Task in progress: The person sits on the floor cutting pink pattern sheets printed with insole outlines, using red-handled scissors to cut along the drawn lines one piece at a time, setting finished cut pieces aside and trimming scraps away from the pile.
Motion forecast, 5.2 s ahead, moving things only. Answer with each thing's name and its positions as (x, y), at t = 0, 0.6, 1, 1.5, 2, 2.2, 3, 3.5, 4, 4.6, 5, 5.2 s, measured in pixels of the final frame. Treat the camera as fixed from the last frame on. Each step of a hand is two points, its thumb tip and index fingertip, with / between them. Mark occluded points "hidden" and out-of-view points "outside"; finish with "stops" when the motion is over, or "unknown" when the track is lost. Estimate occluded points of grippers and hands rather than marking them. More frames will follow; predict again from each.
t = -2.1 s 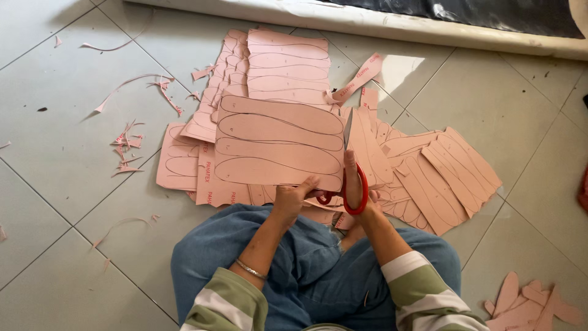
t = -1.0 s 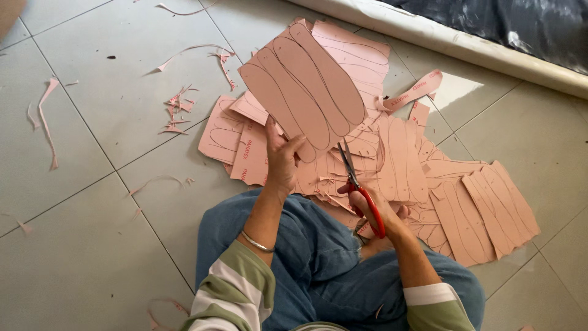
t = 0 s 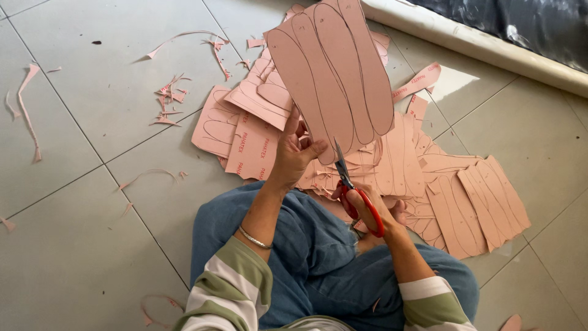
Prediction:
red-handled scissors: (348, 184) (354, 184) (354, 184) (358, 184) (357, 187) (360, 188) (365, 192) (368, 195) stops
pink sheet with insole outlines: (331, 78) (327, 78) (334, 82) (337, 87) (322, 96) (326, 96) (323, 105) (325, 106) (326, 109) (332, 113) (327, 118) (336, 120)
left hand: (326, 142)/(301, 99) (318, 135)/(311, 111) (326, 142)/(316, 116) (332, 146)/(319, 119) (322, 142)/(320, 157) (325, 144)/(325, 161) (322, 143)/(322, 160) (321, 144)/(322, 157) (326, 148)/(326, 162) (319, 144)/(322, 157) (314, 138)/(316, 143) (315, 141)/(318, 146)
right hand: (349, 189)/(337, 198) (345, 189)/(351, 207) (346, 188)/(346, 204) (349, 192)/(350, 196) (348, 195)/(346, 206) (352, 194)/(350, 201) (348, 195)/(354, 206) (345, 196)/(357, 208) (343, 194)/(351, 206) (346, 194)/(356, 203) (347, 193)/(358, 204) (340, 199)/(353, 208)

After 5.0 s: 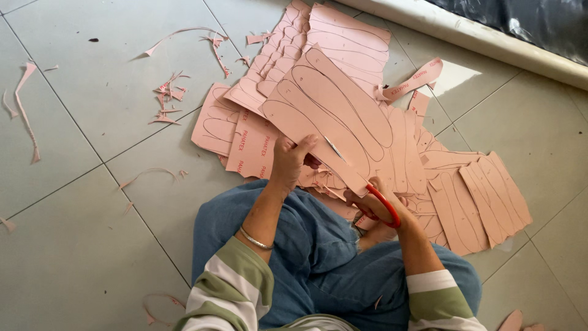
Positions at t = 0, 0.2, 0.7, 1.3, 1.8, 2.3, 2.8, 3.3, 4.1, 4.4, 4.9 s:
red-handled scissors: (373, 194) (372, 195) (374, 196) (372, 198) (373, 197) (373, 197) (369, 197) (368, 199) (363, 194) (361, 187) (359, 183)
pink sheet with insole outlines: (328, 115) (336, 117) (333, 117) (334, 114) (335, 117) (334, 117) (332, 122) (341, 124) (339, 122) (292, 92) (323, 105)
left hand: (314, 135)/(316, 140) (316, 139)/(318, 143) (317, 139)/(321, 142) (320, 142)/(322, 148) (322, 146)/(325, 149) (323, 147)/(324, 147) (313, 141)/(313, 133) (321, 148)/(318, 138) (318, 144)/(316, 138) (278, 115)/(275, 110) (307, 125)/(305, 129)
right hand: (348, 190)/(359, 201) (341, 197)/(354, 205) (344, 199)/(348, 201) (345, 194)/(353, 194) (356, 190)/(348, 198) (358, 185)/(359, 184) (348, 199)/(354, 210) (348, 204)/(355, 212) (343, 200)/(351, 203) (352, 198)/(355, 193) (369, 186)/(350, 199)

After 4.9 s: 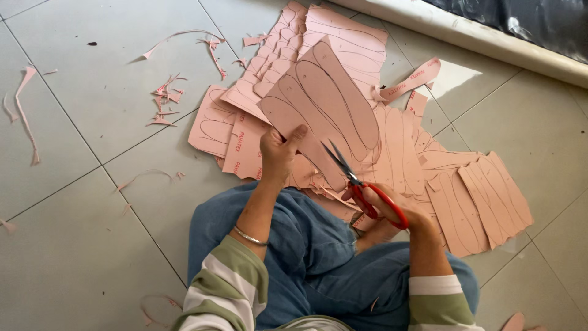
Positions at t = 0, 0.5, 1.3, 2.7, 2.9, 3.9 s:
pink sheet with insole outlines: (320, 106) (335, 128) (341, 131) (346, 135) (351, 140) (359, 145)
left hand: (304, 126)/(302, 130) (318, 136)/(319, 146) (327, 145)/(323, 160) (324, 141)/(325, 146) (330, 146)/(331, 148) (330, 144)/(331, 147)
right hand: (367, 187)/(349, 200) (358, 178)/(338, 198) (354, 180)/(344, 200) (349, 186)/(356, 203) stops

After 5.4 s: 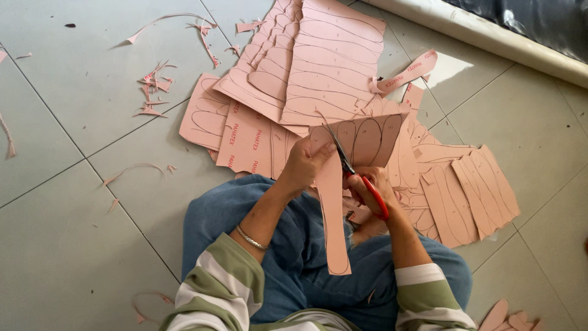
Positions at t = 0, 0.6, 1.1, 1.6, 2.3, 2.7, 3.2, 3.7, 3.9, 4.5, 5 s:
red-handled scissors: (353, 174) (351, 172) (355, 173) (356, 174) (379, 155) (384, 150) (368, 155) (345, 168) stops
pink sheet with insole outlines: (366, 141) (369, 149) (372, 151) (371, 152) (353, 156) stops
pink insole piece: (331, 198) (330, 205) (324, 207) (319, 207) (310, 213) (307, 197) (274, 133) (271, 135) (272, 133) (270, 135) (270, 126)
left hand: (333, 145)/(334, 152) (340, 153)/(339, 163) (338, 155)/(341, 161) (339, 158)/(338, 164) (339, 184)/(341, 172) (340, 169)/(356, 169) (330, 141)/(334, 139) (325, 138)/(328, 135) (327, 139)/(330, 136) (326, 141)/(329, 140) (327, 142)/(330, 142)
right hand: (351, 177)/(349, 189) (350, 176)/(354, 187) (354, 175)/(353, 191) (359, 178)/(355, 192) (370, 159)/(361, 172) (366, 161)/(369, 164) (357, 163)/(348, 165) (341, 176)/(327, 172) (343, 174)/(327, 173) (356, 172)/(334, 184) (362, 175)/(333, 184)

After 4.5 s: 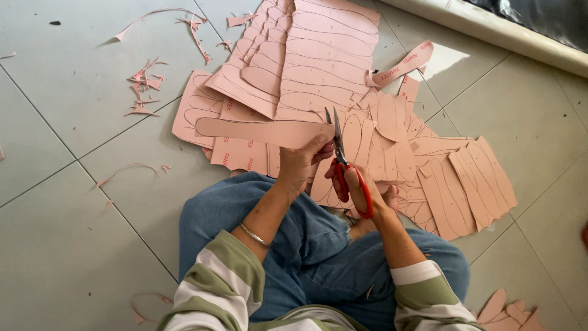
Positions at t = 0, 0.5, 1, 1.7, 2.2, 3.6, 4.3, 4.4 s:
red-handled scissors: (343, 164) (346, 163) (348, 164) (354, 168) (379, 145) (341, 162) (338, 166) (338, 166)
pink insole piece: (266, 131) (265, 123) (266, 114) (269, 108) (307, 128) (262, 113) (265, 128) (264, 127)
left hand: (323, 136)/(326, 135) (323, 137)/(326, 137) (322, 138)/(324, 139) (320, 140)/(322, 142) (333, 141)/(334, 139) (310, 125)/(309, 122) (322, 133)/(320, 130) (322, 133)/(319, 130)
right hand: (353, 167)/(331, 179) (359, 170)/(330, 179) (362, 167)/(340, 184) (360, 164)/(353, 189) (360, 155)/(358, 153) (341, 167)/(327, 174) (338, 171)/(321, 176) (338, 171)/(321, 177)

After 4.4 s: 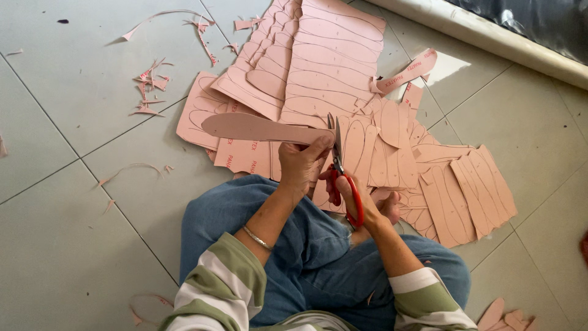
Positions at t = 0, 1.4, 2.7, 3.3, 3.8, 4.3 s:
red-handled scissors: (340, 171) (351, 175) (430, 140) (457, 148) (462, 150) (412, 149)
pink insole piece: (267, 130) (263, 109) (365, 147) (371, 160) (374, 155) (340, 134)
left hand: (325, 138)/(322, 134) (322, 142)/(321, 140) (325, 180)/(331, 172) (314, 166)/(324, 158) (311, 157)/(318, 146) (292, 113)/(294, 107)
right hand: (340, 176)/(322, 181) (362, 176)/(351, 196) (400, 139)/(400, 131) (427, 149)/(430, 132) (431, 147)/(436, 134) (383, 145)/(393, 146)

